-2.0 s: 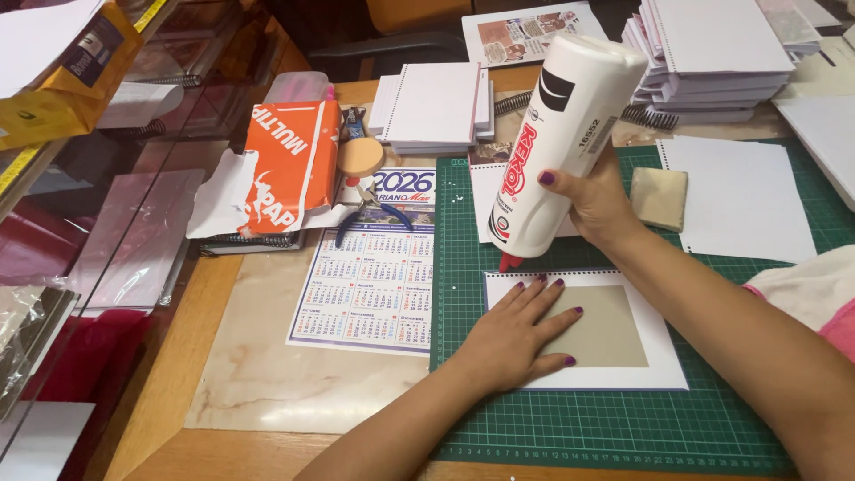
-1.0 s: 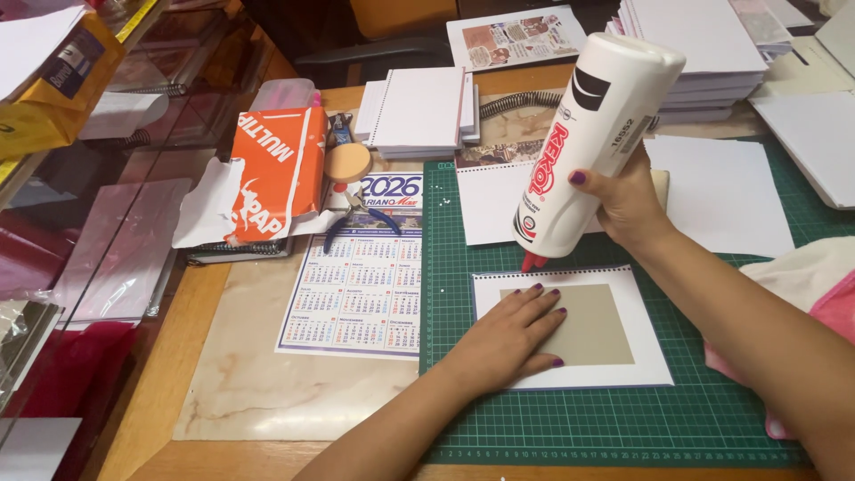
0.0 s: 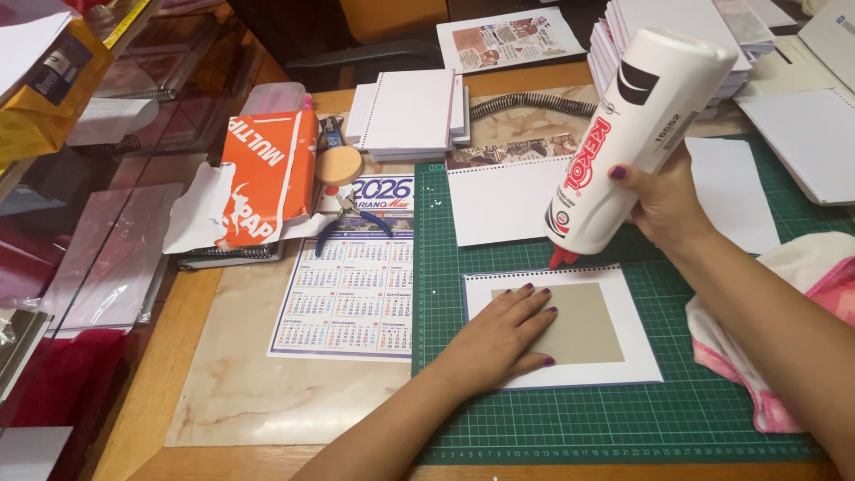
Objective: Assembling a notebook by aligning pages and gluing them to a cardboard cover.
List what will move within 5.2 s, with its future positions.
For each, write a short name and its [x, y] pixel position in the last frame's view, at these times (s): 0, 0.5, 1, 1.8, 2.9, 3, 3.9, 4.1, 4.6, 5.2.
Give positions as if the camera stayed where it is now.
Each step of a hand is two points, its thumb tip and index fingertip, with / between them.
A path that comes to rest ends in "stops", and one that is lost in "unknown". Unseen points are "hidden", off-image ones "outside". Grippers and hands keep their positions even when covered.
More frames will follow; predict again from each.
white glue bottle with red nozzle: [635, 144] [663, 143] [689, 142] [727, 140] [749, 137] [759, 128] [541, 162] [537, 164] [553, 162] [603, 160]
right hand: [595, 166]/[632, 116] [639, 164]/[654, 118] [664, 163]/[679, 118] [700, 162]/[725, 108] [728, 159]/[756, 107] [744, 148]/[768, 103] [513, 170]/[545, 136] [506, 172]/[539, 135] [528, 167]/[559, 134] [573, 163]/[611, 126]

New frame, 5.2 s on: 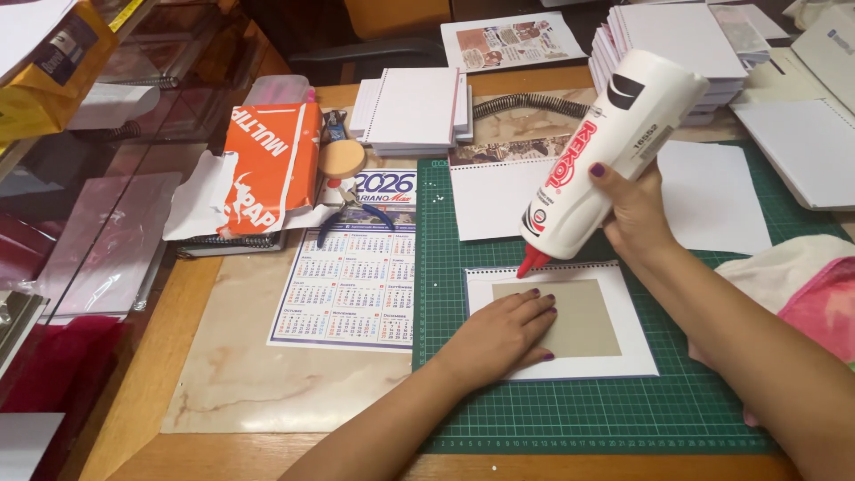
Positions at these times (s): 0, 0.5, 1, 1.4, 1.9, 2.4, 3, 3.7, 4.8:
white glue bottle with red nozzle: [608, 159] [665, 161] [732, 162] [759, 165] [776, 183] [766, 208] [746, 222] [708, 161] [594, 196]
left hand: [554, 354]/[554, 312] [551, 356]/[554, 313] [552, 357]/[554, 313] [552, 357]/[554, 314] [552, 357]/[554, 312] [550, 356]/[553, 312] [549, 355]/[553, 311] [473, 280]/[479, 272] [467, 302]/[440, 301]
right hand: [578, 161]/[615, 126] [647, 169]/[676, 135] [708, 171]/[732, 143] [742, 172]/[777, 142] [753, 189]/[783, 159] [755, 211]/[766, 183] [743, 226]/[747, 193] [689, 181]/[696, 146] [569, 189]/[610, 170]

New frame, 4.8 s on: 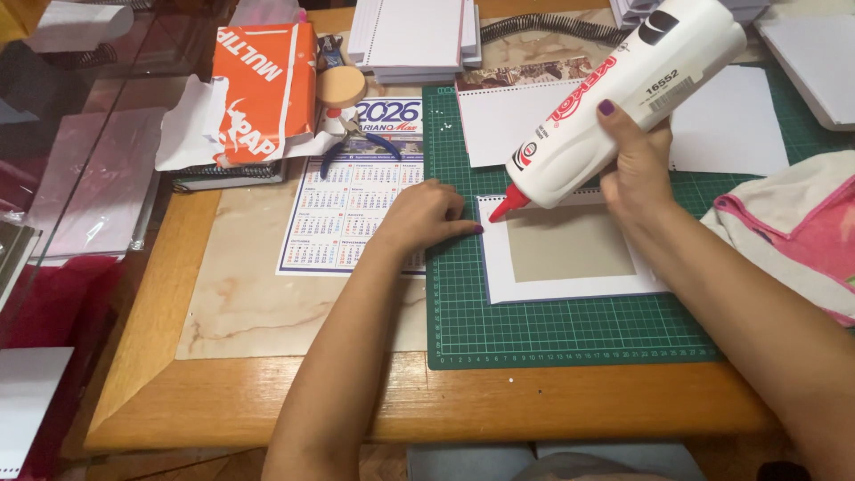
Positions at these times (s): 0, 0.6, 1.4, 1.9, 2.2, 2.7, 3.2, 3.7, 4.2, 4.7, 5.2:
white glue bottle with red nozzle: [621, 107] [603, 120] [605, 152] [630, 150] [660, 150] [723, 146] [777, 131] [790, 126] [790, 122] [752, 81] [491, 66]
right hand: [596, 98]/[639, 79] [583, 113]/[614, 91] [591, 148]/[608, 121] [615, 148]/[626, 124] [646, 161]/[654, 117] [708, 158]/[723, 115] [752, 152]/[765, 112] [774, 146]/[791, 104] [777, 143]/[795, 100] [728, 97]/[765, 25] [461, 76]/[421, 83]

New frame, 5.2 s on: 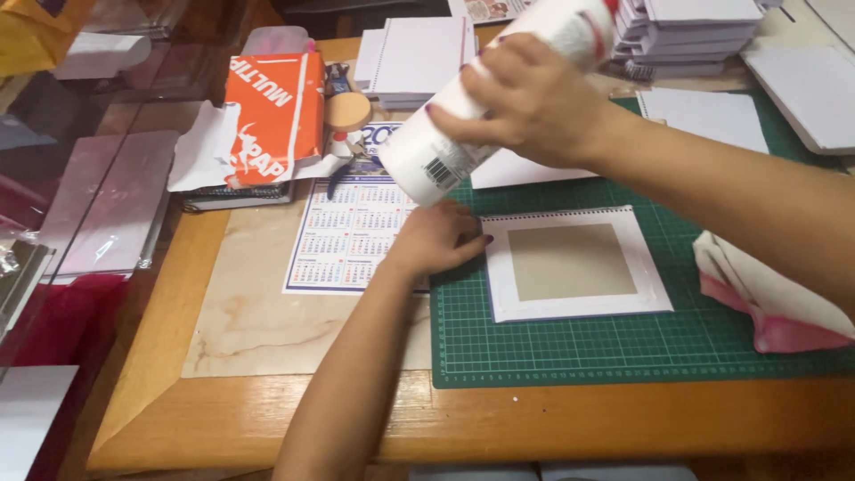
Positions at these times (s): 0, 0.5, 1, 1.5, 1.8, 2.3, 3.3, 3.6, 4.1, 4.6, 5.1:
white glue bottle with red nozzle: [497, 96] [441, 57] [437, 70] stops
punched cardboard notebook cover with grey centre: [572, 262] [572, 262] [572, 262] [572, 262] [572, 262] [572, 262] [575, 254] [585, 188] [554, 174] [517, 201] [512, 198]
left hand: [488, 240]/[467, 245] [476, 231]/[464, 232] [477, 224]/[464, 228] [486, 198]/[475, 176] [513, 207]/[494, 172] [502, 216]/[486, 188] [462, 199]/[457, 184] [451, 196]/[462, 188] [558, 207]/[510, 187] [506, 227]/[471, 184] [500, 222]/[465, 180]
right hand: [468, 105]/[431, 112] [478, 85]/[405, 105] [468, 118]/[400, 132] [666, 193]/[662, 159] [662, 216]/[666, 170] [658, 224]/[668, 180] [661, 223]/[668, 182] [689, 200]/[715, 159] [659, 216]/[712, 161] [664, 262]/[620, 229] [663, 288]/[614, 253]

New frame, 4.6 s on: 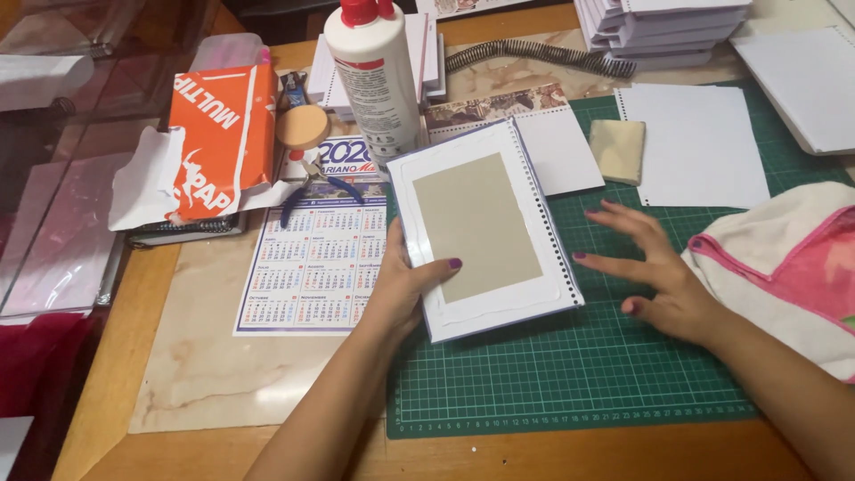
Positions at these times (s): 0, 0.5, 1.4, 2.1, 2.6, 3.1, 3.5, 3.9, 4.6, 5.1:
punched cardboard notebook cover with grey centre: [477, 227] [470, 225] [501, 264] [502, 267] [503, 271] [504, 272] [498, 265] [496, 262] [494, 256] [490, 253]
left hand: [457, 265]/[424, 212] [449, 261]/[417, 209] [469, 294]/[452, 221] [471, 297]/[456, 224] [471, 300]/[458, 224] [474, 300]/[461, 225] [467, 295]/[451, 220] [467, 291]/[450, 221] [465, 286]/[442, 215] [461, 284]/[440, 214]
right hand: [625, 307]/[580, 265] [623, 338]/[574, 292] [601, 267]/[553, 225] [631, 210]/[587, 180] [634, 201]/[590, 170] [576, 278]/[528, 227] [645, 202]/[592, 175] [606, 214]/[569, 186] [628, 227]/[563, 219] [598, 232]/[558, 195]

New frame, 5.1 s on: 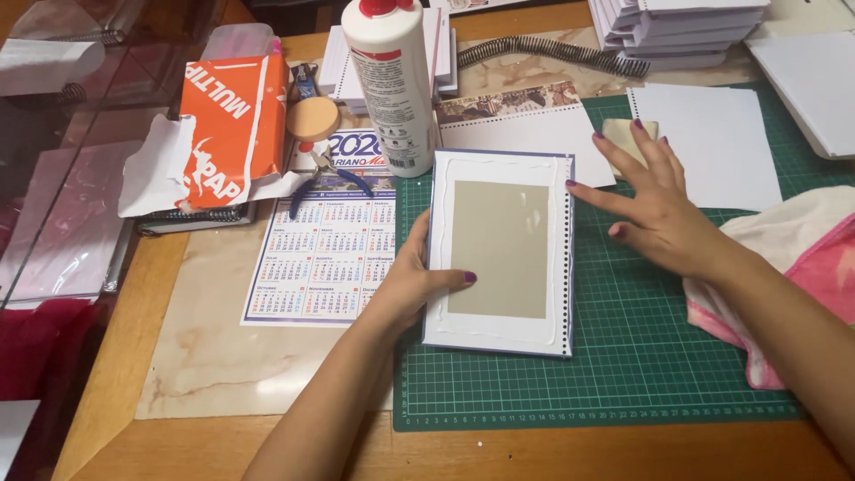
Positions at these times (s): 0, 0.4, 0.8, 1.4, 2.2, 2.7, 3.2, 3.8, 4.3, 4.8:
punched cardboard notebook cover with grey centre: [500, 249] [493, 241] [487, 235] [488, 234] [497, 242] [501, 245] [499, 242] [487, 230] [487, 230] [492, 238]
left hand: [471, 278]/[451, 208] [466, 271]/[445, 206] [463, 267]/[441, 205] [463, 264]/[440, 211] [479, 271]/[443, 210] [478, 274]/[448, 210] [477, 272]/[445, 206] [465, 263]/[433, 204] [463, 264]/[436, 205] [468, 269]/[441, 208]
right hand: [612, 229]/[571, 192] [605, 253]/[561, 221] [606, 276]/[560, 251] [633, 324]/[577, 299] [659, 168]/[570, 166] [588, 160]/[535, 159] [604, 249]/[550, 232] [621, 321]/[561, 293] [619, 346]/[562, 303] [577, 366]/[517, 292]

